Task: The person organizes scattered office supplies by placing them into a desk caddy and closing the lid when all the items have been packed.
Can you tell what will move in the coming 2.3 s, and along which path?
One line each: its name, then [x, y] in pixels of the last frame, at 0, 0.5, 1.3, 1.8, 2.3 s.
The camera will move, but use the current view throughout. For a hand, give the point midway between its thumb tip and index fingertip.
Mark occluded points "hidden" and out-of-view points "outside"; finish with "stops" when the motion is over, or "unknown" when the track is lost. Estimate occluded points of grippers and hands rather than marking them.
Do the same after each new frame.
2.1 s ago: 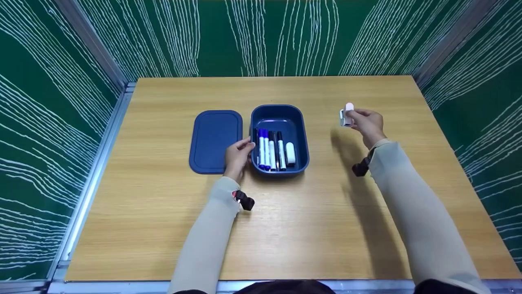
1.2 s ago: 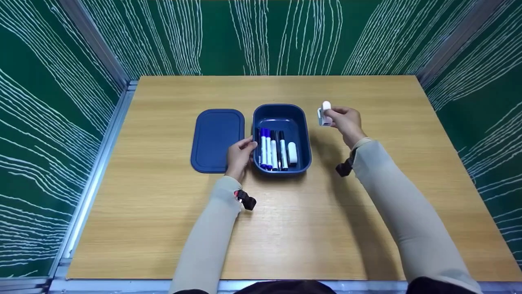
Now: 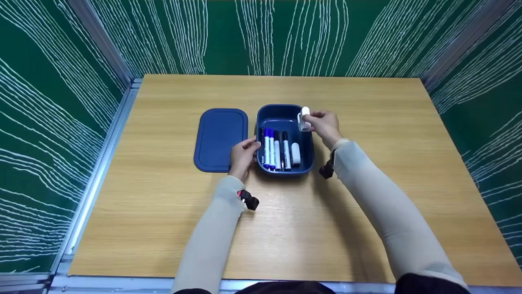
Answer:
small pale pink stapler: [304, 119] [299, 126] [293, 130] stops
right hand: [316, 115] [309, 124] [303, 129] [303, 131] [315, 120]

